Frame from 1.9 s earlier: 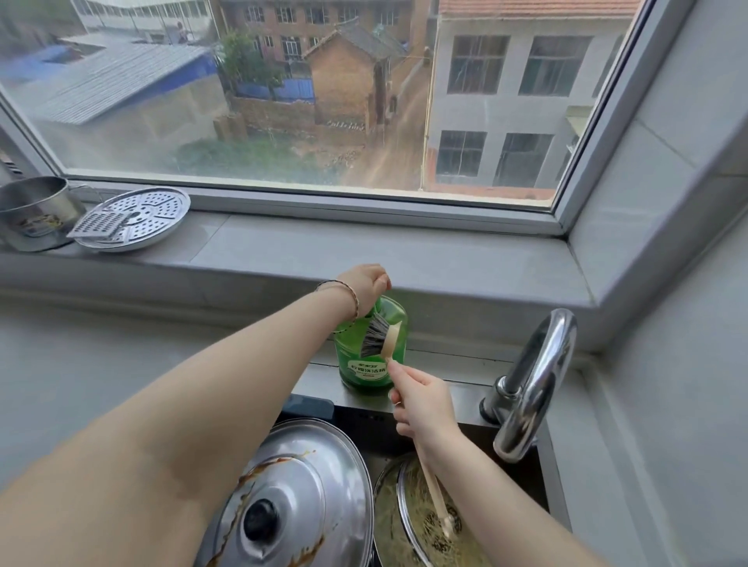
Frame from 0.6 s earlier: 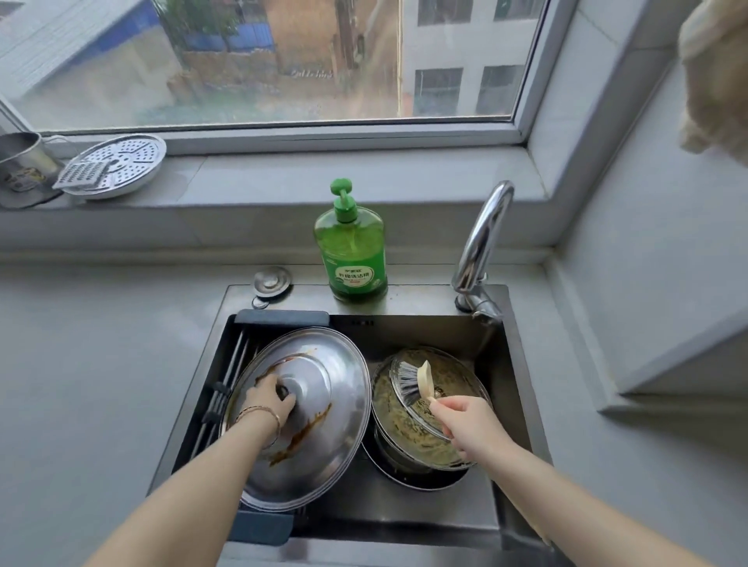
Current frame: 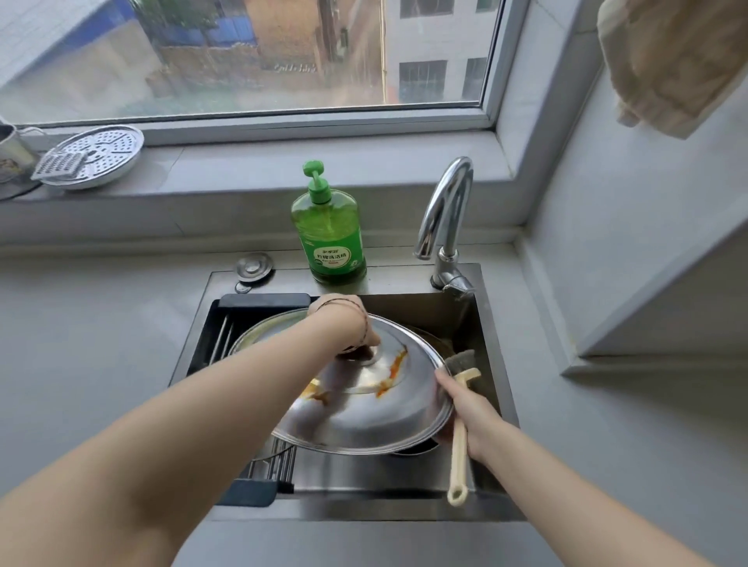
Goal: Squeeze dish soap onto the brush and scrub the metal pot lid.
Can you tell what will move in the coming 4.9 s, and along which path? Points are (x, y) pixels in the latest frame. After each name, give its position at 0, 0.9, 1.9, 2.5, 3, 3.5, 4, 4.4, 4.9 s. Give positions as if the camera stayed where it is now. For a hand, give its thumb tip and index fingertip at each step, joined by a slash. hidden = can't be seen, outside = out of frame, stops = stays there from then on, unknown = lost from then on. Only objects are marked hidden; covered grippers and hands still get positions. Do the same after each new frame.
long-handled beige dish brush: (460, 426) (491, 439) (469, 438) (447, 407) (444, 416) (459, 432) (442, 438) (447, 442) (463, 459)
metal pot lid with black knob: (346, 380) (394, 395) (370, 422) (356, 404) (362, 414) (366, 432) (343, 405) (340, 397) (350, 409)
left hand: (375, 334)/(349, 321) (293, 365)/(331, 381) (309, 347)/(328, 391) (310, 329)/(323, 386) (313, 348)/(341, 385) (326, 363)/(357, 375) (303, 343)/(333, 357) (285, 342)/(314, 360) (296, 358)/(320, 380)
right hand: (427, 372)/(422, 392) (468, 395)/(474, 405) (375, 420)/(362, 390) (382, 387)/(385, 360) (368, 394)/(368, 376) (368, 412)/(369, 350) (358, 418)/(357, 363) (371, 428)/(368, 377) (361, 425)/(357, 369)

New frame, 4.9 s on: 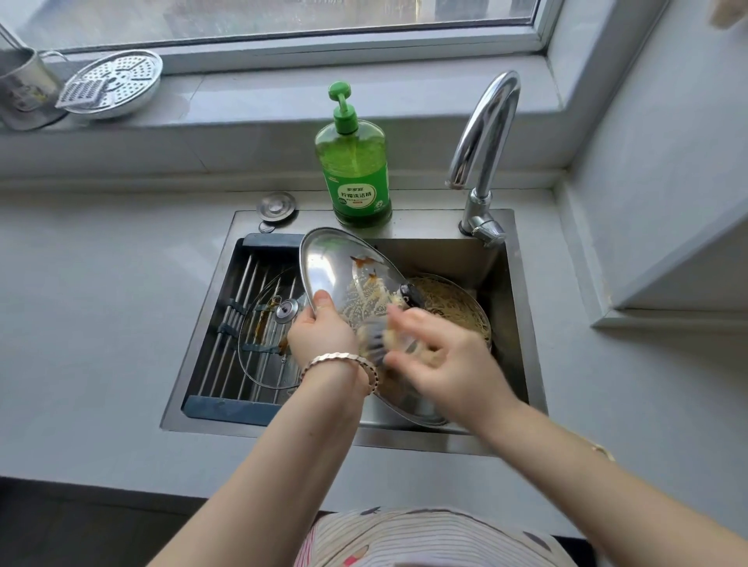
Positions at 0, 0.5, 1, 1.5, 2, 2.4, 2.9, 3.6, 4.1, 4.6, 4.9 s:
long-handled beige dish brush: (485, 388) (501, 383) (495, 403) (490, 366) (508, 373) (477, 355) (477, 367) (490, 378) (494, 349) (475, 388) (478, 392)
metal pot lid with black knob: (374, 323) (378, 333) (351, 313) (369, 329) (391, 352) (408, 359) (408, 342) (394, 354) (395, 347) (373, 326) (365, 316)
left hand: (319, 286)/(343, 307) (318, 300)/(333, 305) (284, 282)/(301, 298) (307, 290)/(323, 311) (317, 292)/(324, 305) (350, 283)/(352, 297) (378, 284)/(383, 295) (350, 301)/(380, 321) (345, 291)/(377, 312) (326, 274)/(357, 295) (314, 272)/(340, 293)
right hand: (382, 351)/(380, 298) (386, 379)/(378, 329) (394, 401)/(387, 354) (423, 350)/(422, 307) (442, 317)/(453, 311) (421, 313)/(427, 317) (422, 305)/(431, 312) (399, 331)/(403, 306) (392, 296)/(394, 275) (366, 367)/(363, 319) (371, 375)/(369, 327)

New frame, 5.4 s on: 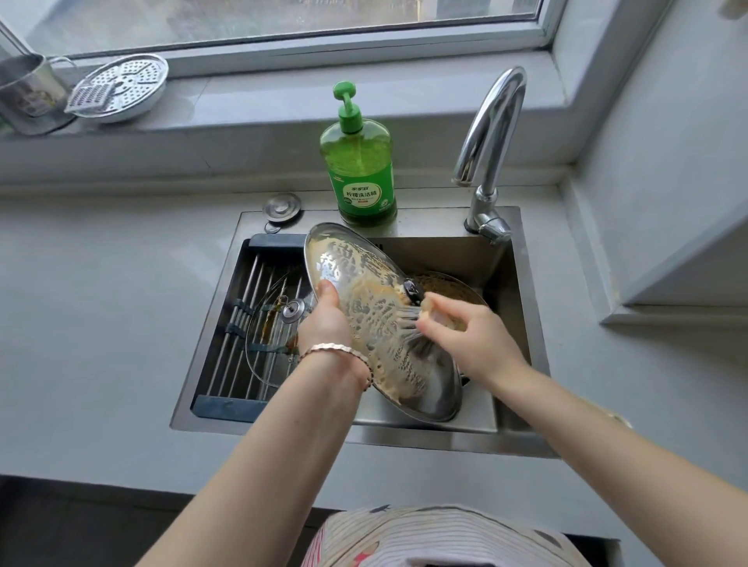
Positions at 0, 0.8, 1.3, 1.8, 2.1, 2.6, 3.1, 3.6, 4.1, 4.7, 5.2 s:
long-handled beige dish brush: (508, 365) (526, 386) (520, 392) (506, 353) (512, 342) (484, 356) (503, 342) (521, 359) (499, 383) (495, 351) (520, 365)
metal pot lid with black knob: (382, 321) (365, 306) (360, 313) (375, 318) (391, 337) (418, 352) (392, 328) (403, 346) (377, 313) (390, 325) (376, 322)
left hand: (330, 277)/(351, 300) (307, 274)/(323, 293) (301, 278)/(316, 298) (322, 280)/(342, 302) (325, 294)/(341, 314) (357, 266)/(366, 284) (329, 281)/(356, 303) (344, 296)/(373, 319) (328, 267)/(355, 299) (329, 278)/(353, 302) (318, 285)/(344, 306)
right hand: (414, 321)/(419, 291) (430, 354)/(429, 313) (429, 373)/(421, 332) (430, 322)/(431, 294) (461, 308)/(471, 308) (414, 309)/(423, 313) (408, 289)/(414, 254) (408, 306)/(408, 287) (392, 350)/(389, 308) (386, 321)/(384, 289) (412, 337)/(406, 302)

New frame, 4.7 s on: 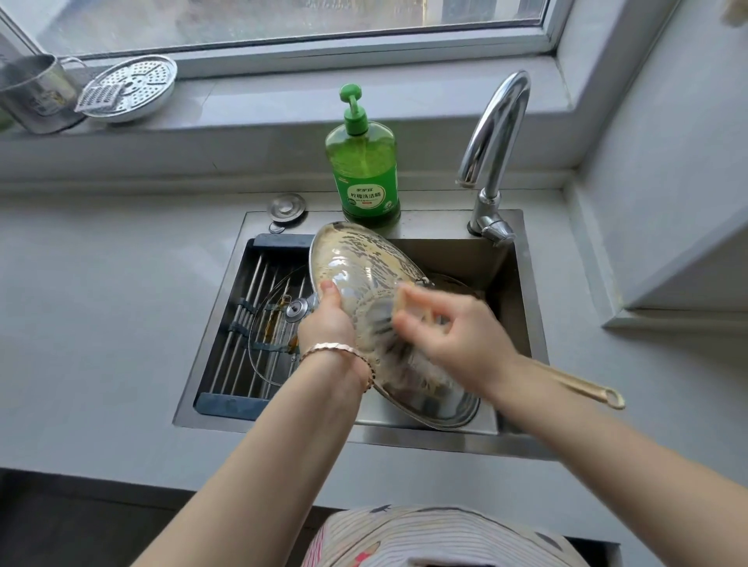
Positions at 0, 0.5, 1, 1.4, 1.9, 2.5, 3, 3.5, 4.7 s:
long-handled beige dish brush: (497, 351) (522, 364) (509, 394) (501, 384) (553, 377) (535, 360) (525, 347) (515, 331) (505, 374)
metal pot lid with black knob: (393, 324) (379, 321) (357, 300) (359, 304) (361, 299) (367, 309) (385, 333) (400, 352) (382, 336)
left hand: (333, 276)/(357, 301) (322, 283)/(348, 304) (293, 271)/(312, 292) (300, 276)/(317, 298) (301, 267)/(321, 289) (306, 278)/(328, 299) (326, 297)/(345, 319) (324, 305)/(341, 319) (328, 296)/(375, 302)
right hand: (389, 319)/(388, 288) (414, 336)/(409, 301) (408, 376)/(403, 334) (399, 379)/(387, 332) (450, 346)/(442, 322) (442, 315)/(435, 301) (422, 305)/(417, 300) (463, 298)/(468, 305) (410, 336)/(408, 293)

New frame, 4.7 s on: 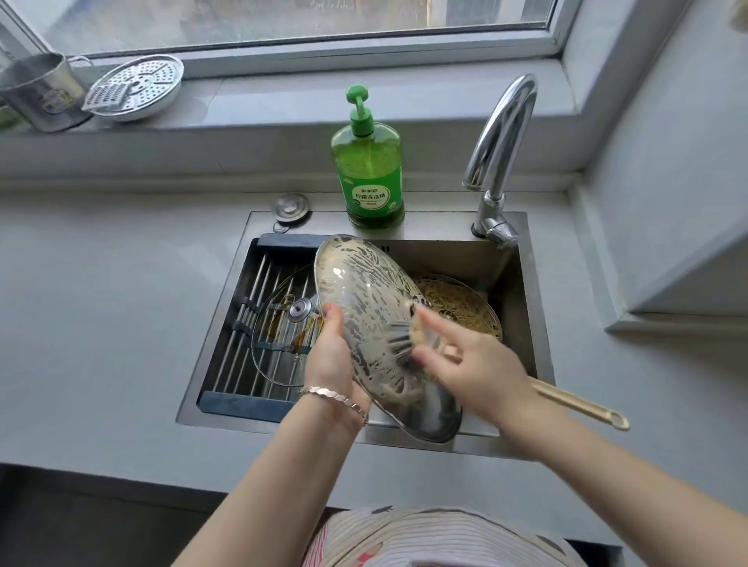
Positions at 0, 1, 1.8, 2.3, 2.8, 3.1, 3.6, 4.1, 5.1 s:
long-handled beige dish brush: (510, 376) (521, 357) (518, 378) (516, 377) (532, 352) (518, 330) (535, 315) (544, 355) (464, 344)
metal pot lid with black knob: (387, 337) (386, 329) (360, 303) (356, 292) (368, 303) (394, 327) (391, 316) (382, 321) (396, 318)
left hand: (333, 296)/(380, 303) (325, 289)/(368, 302) (292, 272)/(325, 280) (291, 271)/(323, 276) (311, 268)/(346, 279) (320, 288)/(351, 307) (328, 274)/(359, 308) (325, 280)/(356, 310) (358, 270)/(386, 281)
right hand: (415, 337)/(413, 294) (419, 323)/(416, 289) (421, 368)/(413, 331) (419, 369)/(414, 328) (437, 315)/(436, 285) (455, 304)/(459, 277) (440, 268)/(441, 240) (437, 300)/(437, 272) (414, 274)/(425, 293)

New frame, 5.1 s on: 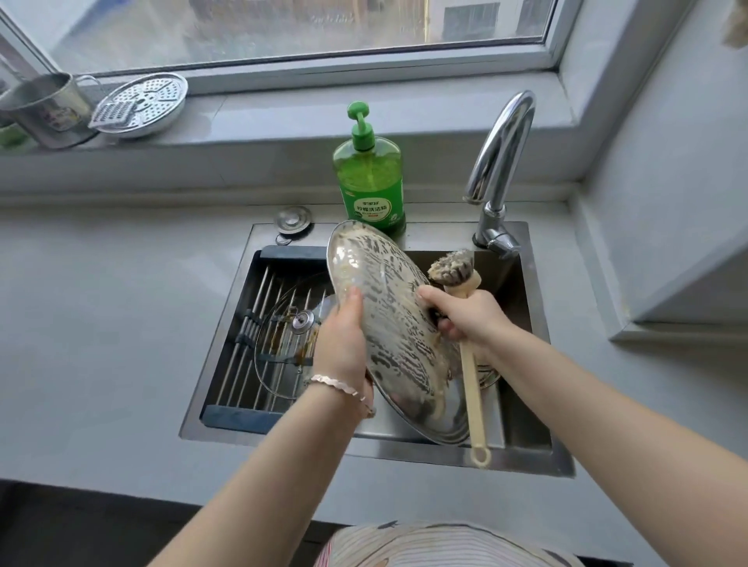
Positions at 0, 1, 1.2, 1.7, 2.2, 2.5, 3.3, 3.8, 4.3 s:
long-handled beige dish brush: (467, 357) (540, 363) (555, 355) (518, 388) (550, 390) (559, 385) (531, 383) (448, 314) (477, 309)
metal pot lid with black knob: (400, 332) (387, 328) (402, 340) (374, 325) (356, 322) (363, 324) (395, 345) (412, 383) (408, 341)
left hand: (361, 286)/(389, 296) (327, 286)/(357, 299) (340, 296)/(366, 311) (332, 297)/(353, 317) (296, 296)/(314, 312) (301, 298)/(319, 316) (321, 305)/(335, 322) (351, 294)/(358, 313) (343, 315)/(370, 319)
right hand: (417, 287)/(427, 306) (448, 324)/(446, 295) (463, 311)/(463, 280) (402, 366)/(397, 324) (445, 380)/(447, 338) (458, 370)/(456, 333) (457, 339)/(502, 304) (417, 345)/(421, 336) (420, 292)/(448, 280)

